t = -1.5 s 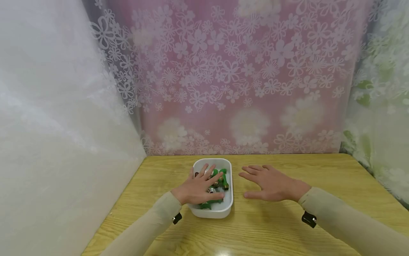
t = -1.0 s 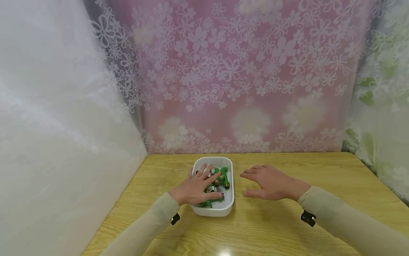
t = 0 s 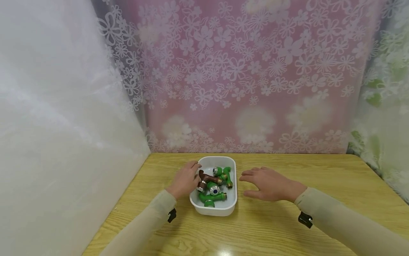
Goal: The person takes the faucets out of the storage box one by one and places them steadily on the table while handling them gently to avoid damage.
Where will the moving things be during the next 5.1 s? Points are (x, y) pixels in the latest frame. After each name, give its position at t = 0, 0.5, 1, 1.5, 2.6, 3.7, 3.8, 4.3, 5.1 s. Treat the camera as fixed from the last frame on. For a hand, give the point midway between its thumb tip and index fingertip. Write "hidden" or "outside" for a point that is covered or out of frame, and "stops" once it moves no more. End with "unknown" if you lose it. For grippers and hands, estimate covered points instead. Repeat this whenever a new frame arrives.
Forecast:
brown faucet: (208, 178) (208, 178) (208, 178) (207, 178) (204, 181) (214, 175) (216, 174) (229, 172) (246, 173)

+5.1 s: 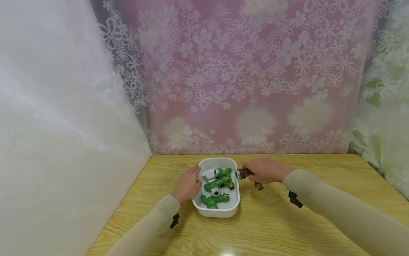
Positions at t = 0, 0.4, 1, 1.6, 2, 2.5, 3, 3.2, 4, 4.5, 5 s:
brown faucet: (247, 174) (251, 174) (251, 179) (248, 180) (247, 180) (246, 180) (249, 182) stops
right hand: (251, 175) (255, 175) (255, 180) (252, 180) (250, 179) (248, 179) (246, 173) (240, 172) (219, 186) (214, 191) (213, 192)

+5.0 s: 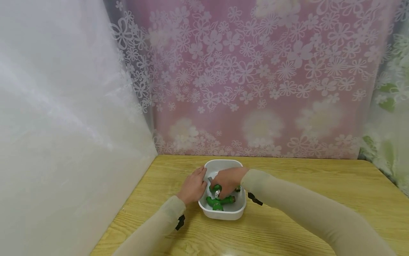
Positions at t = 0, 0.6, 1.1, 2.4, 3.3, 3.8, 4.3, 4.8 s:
green faucet: (219, 188) (219, 189) (221, 187) (243, 179) (265, 178) (273, 180) (275, 184) (274, 184)
right hand: (219, 194) (220, 196) (221, 195) (241, 184) (261, 181) (269, 186) (275, 186) (275, 185)

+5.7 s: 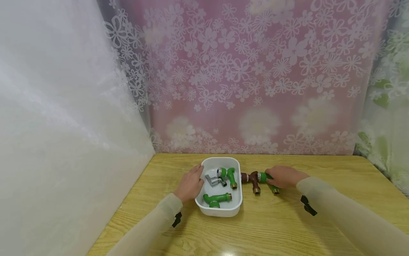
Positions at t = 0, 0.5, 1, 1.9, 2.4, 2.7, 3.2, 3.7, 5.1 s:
right hand: (271, 181) (269, 177) (261, 171) (233, 167) (224, 168) (223, 170) (225, 175) (225, 175) (224, 168)

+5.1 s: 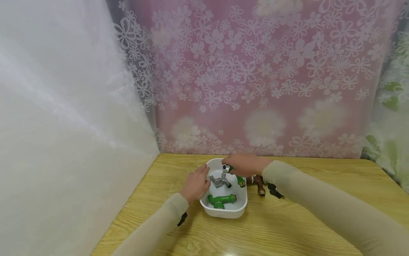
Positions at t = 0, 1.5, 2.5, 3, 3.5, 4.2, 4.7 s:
green faucet: (236, 174) (283, 179) (298, 184) stops
right hand: (229, 169) (274, 175) (291, 180) (290, 180) (290, 182) (289, 181) (280, 177)

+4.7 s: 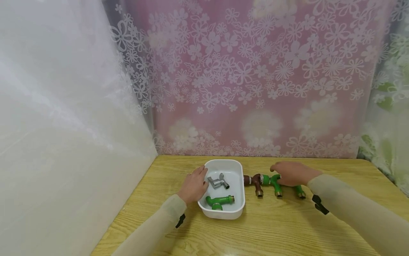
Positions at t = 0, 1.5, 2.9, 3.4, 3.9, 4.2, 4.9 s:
right hand: (277, 178) (231, 175) (220, 181) (219, 183) (220, 184) (220, 184) (225, 184)

